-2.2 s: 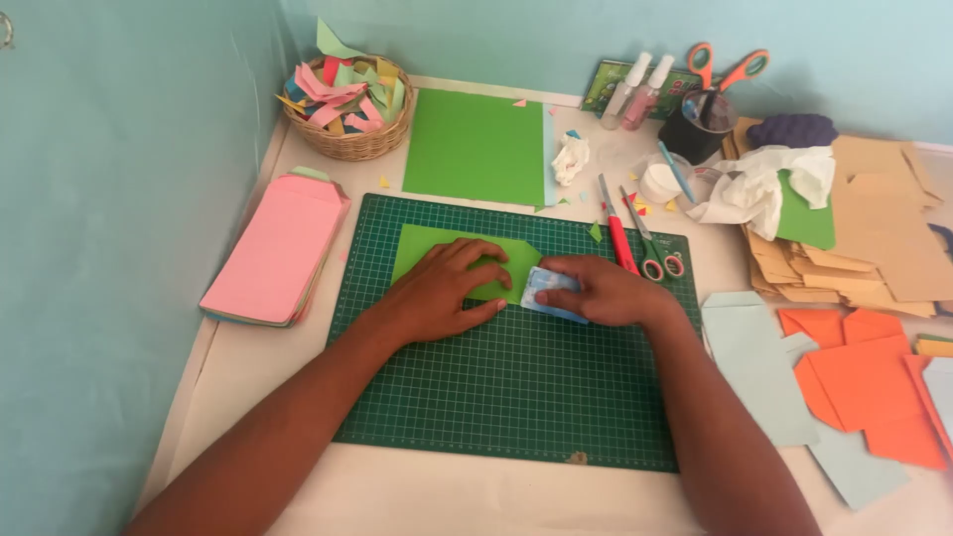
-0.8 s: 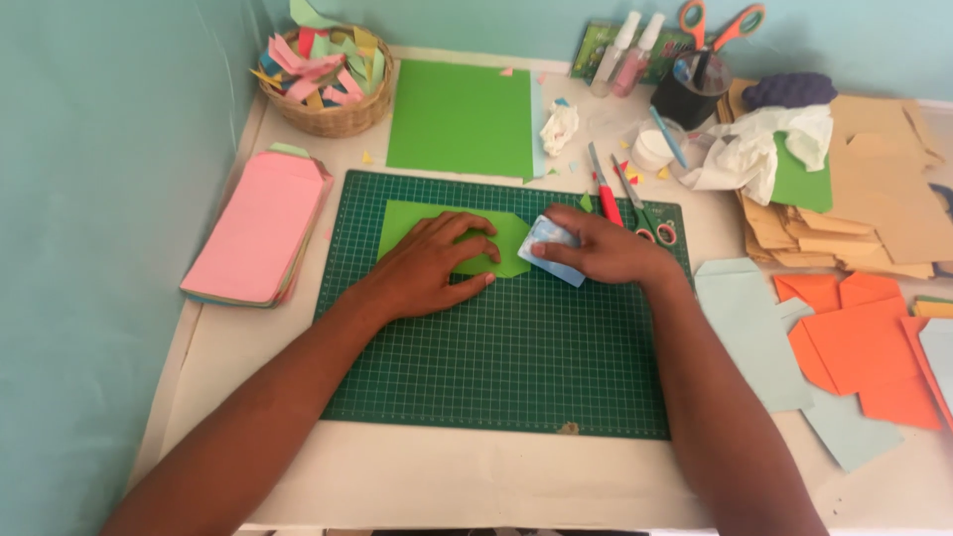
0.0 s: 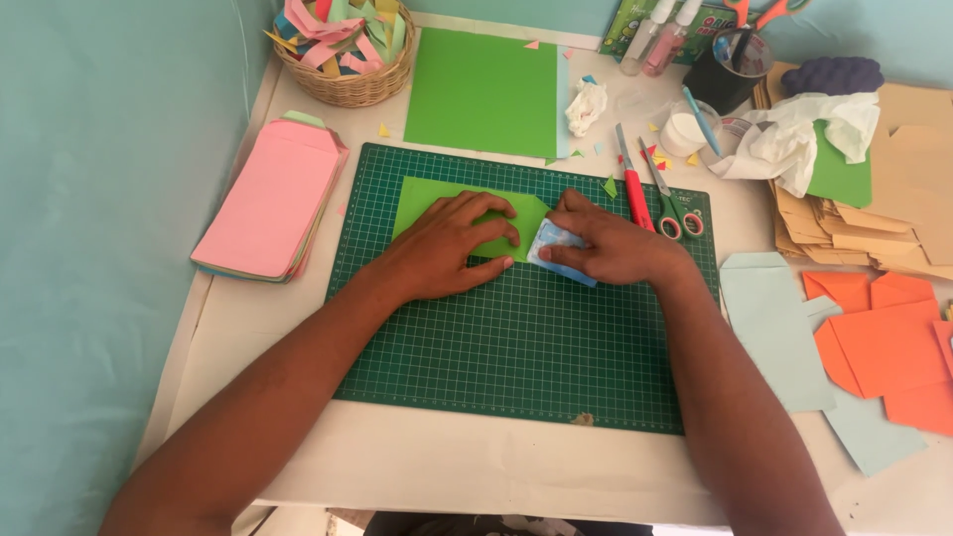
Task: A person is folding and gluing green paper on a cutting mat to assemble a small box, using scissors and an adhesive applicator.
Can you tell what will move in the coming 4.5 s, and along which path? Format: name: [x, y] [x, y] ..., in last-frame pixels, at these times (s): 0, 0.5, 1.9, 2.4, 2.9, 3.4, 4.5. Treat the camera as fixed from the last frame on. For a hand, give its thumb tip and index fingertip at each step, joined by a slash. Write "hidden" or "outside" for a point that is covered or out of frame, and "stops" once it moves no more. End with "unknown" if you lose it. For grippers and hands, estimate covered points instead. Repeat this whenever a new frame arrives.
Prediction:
blue plastic card: [563, 252] [564, 251] [577, 165] [544, 171] stops
red craft knife: [633, 185] [633, 185] hidden hidden [622, 206] [557, 299] [568, 300]
left hand: [511, 261]/[507, 245] [511, 262]/[512, 249] [498, 258]/[513, 247] [496, 258]/[511, 243] [491, 246]/[494, 224] [469, 221]/[483, 200] [483, 247]/[512, 249]
right hand: [542, 253]/[547, 247] [543, 260]/[551, 249] [578, 169]/[612, 132] [591, 159]/[593, 148] [615, 210]/[625, 193] [557, 309]/[561, 287] [551, 292]/[569, 287]

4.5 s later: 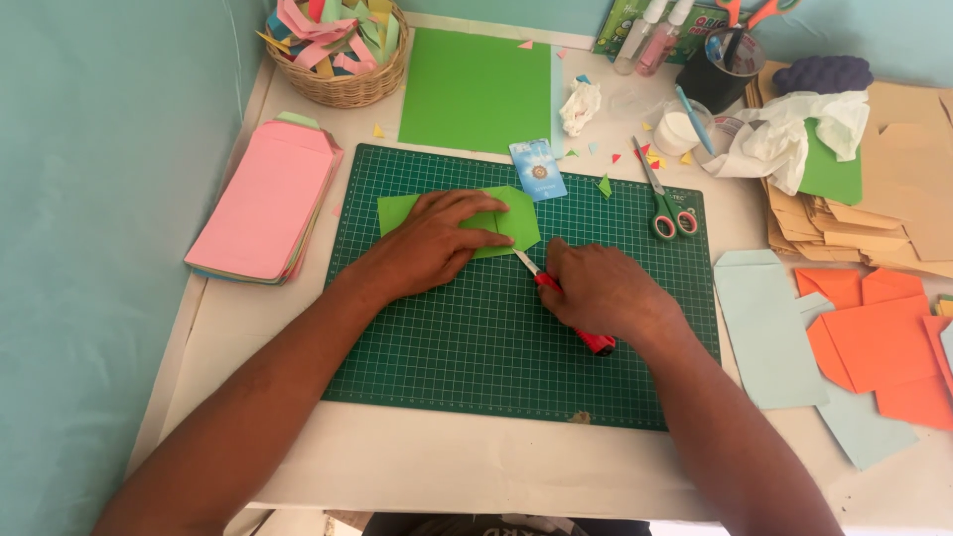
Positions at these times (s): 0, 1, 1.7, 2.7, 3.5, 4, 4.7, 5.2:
red craft knife: [563, 298] [572, 307] [575, 303] [576, 299] [577, 294] [575, 291] [576, 287] [577, 280]
left hand: [478, 246]/[507, 247] [499, 271]/[515, 253] stops
right hand: [546, 290]/[564, 284] [559, 296]/[568, 291] [564, 292]/[568, 286] [567, 290]/[567, 282] [567, 284]/[567, 281] [561, 279]/[562, 273] stops

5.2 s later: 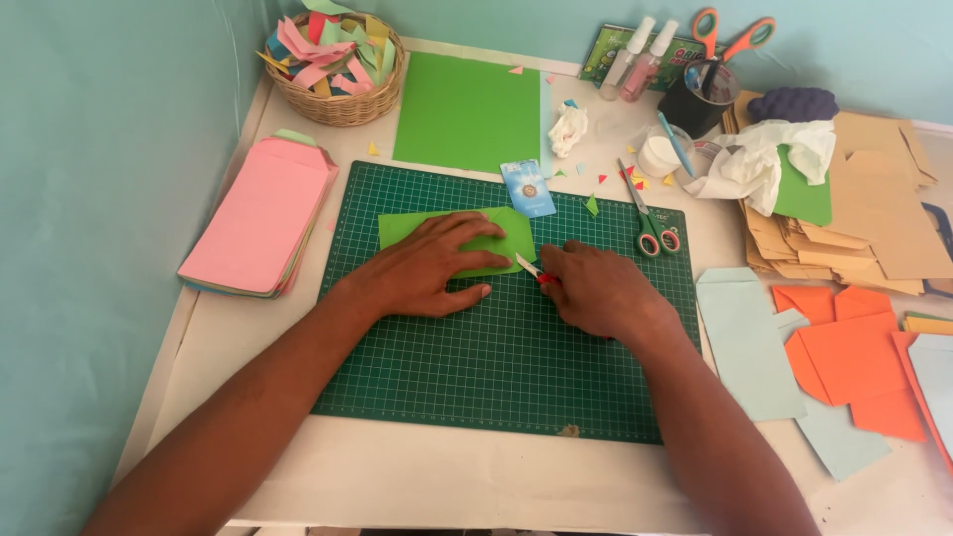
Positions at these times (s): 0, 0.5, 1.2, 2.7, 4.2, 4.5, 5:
red craft knife: [566, 295] [568, 290] [571, 276] [566, 258] stops
right hand: [552, 289]/[553, 284] [562, 287]/[560, 283] [559, 284]/[565, 269] [547, 269]/[543, 247] [551, 267]/[553, 259] stops

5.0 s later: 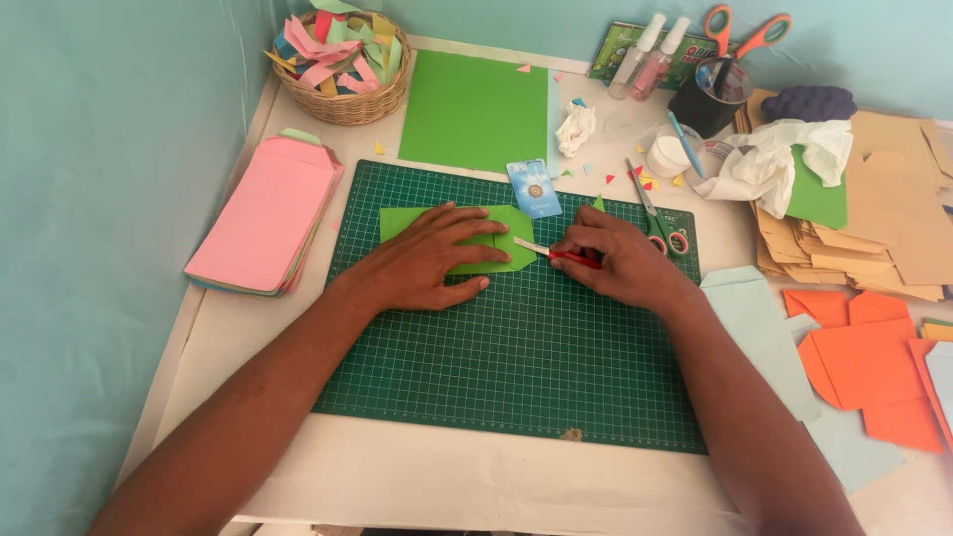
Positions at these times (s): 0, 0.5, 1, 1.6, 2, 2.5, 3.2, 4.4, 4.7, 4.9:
red craft knife: [573, 258] [571, 255] [573, 273] [569, 270] [569, 268] [569, 268] [568, 267] [568, 279] [571, 290] [570, 293]
right hand: [558, 266]/[561, 257] [557, 261]/[560, 252] [556, 281]/[560, 269] [552, 278]/[559, 267] [551, 274]/[560, 263] [551, 274]/[560, 264] [551, 270]/[560, 262] [557, 276]/[559, 268] [555, 282]/[552, 277] [556, 287]/[552, 280]

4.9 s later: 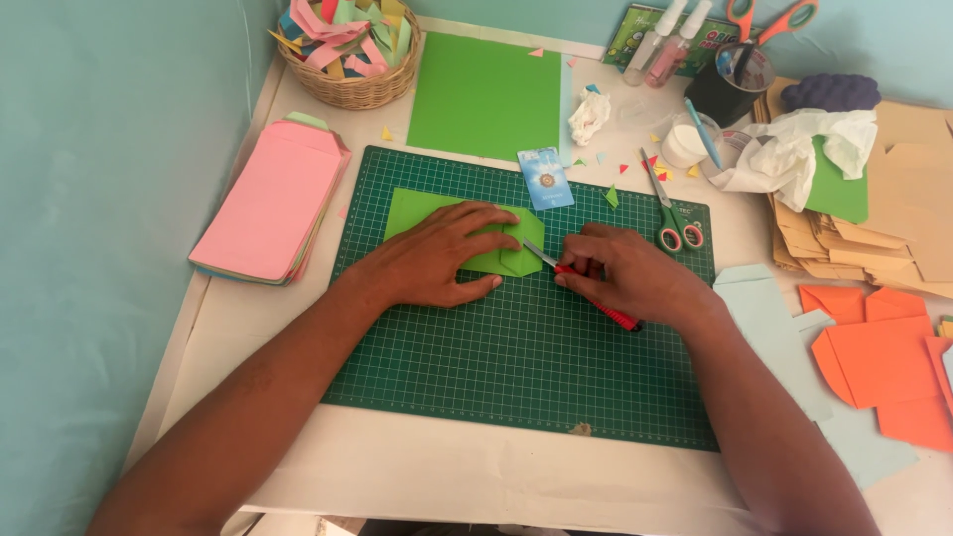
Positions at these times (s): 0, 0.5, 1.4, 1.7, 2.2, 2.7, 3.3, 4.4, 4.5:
red craft knife: [581, 286] [577, 289] [568, 298] [569, 296] [567, 294] [566, 292] [569, 275] [567, 256] [568, 255]
right hand: [566, 279]/[562, 272] [563, 284]/[563, 275] [550, 288]/[554, 278] [552, 287]/[557, 276] [553, 284]/[558, 277] [555, 282]/[559, 277] [557, 274]/[562, 269] [557, 260]/[562, 250] [558, 258]/[562, 250]

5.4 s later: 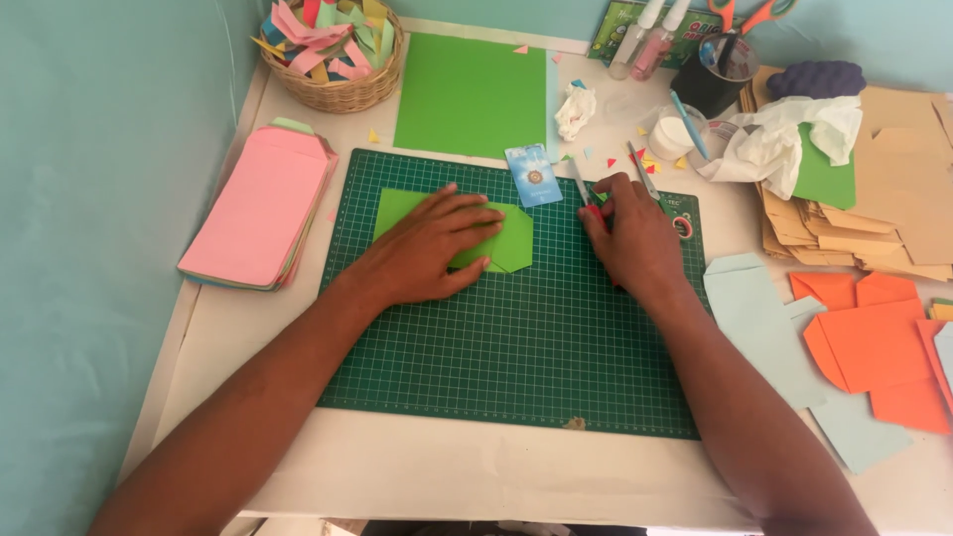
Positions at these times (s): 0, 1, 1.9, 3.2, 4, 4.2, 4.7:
green paper envelope: [453, 231] [454, 230] [454, 230] [465, 257] [483, 259] stops
red craft knife: [597, 217] [608, 188] stops
small green paper strip: hidden [457, 215] hidden [302, 21] stops
left hand: [487, 264]/[503, 232] [469, 221]/[472, 208] [341, 11]/outside [507, 222]/[501, 206] [523, 217]/[525, 198] [523, 215]/[526, 199] [523, 212]/[521, 178]
right hand: [587, 215]/[598, 190] [545, 232]/[537, 225] [554, 229]/[542, 220] [542, 230]/[531, 210] [546, 222]/[540, 205] [548, 220]/[539, 205] [547, 218]/[542, 214]

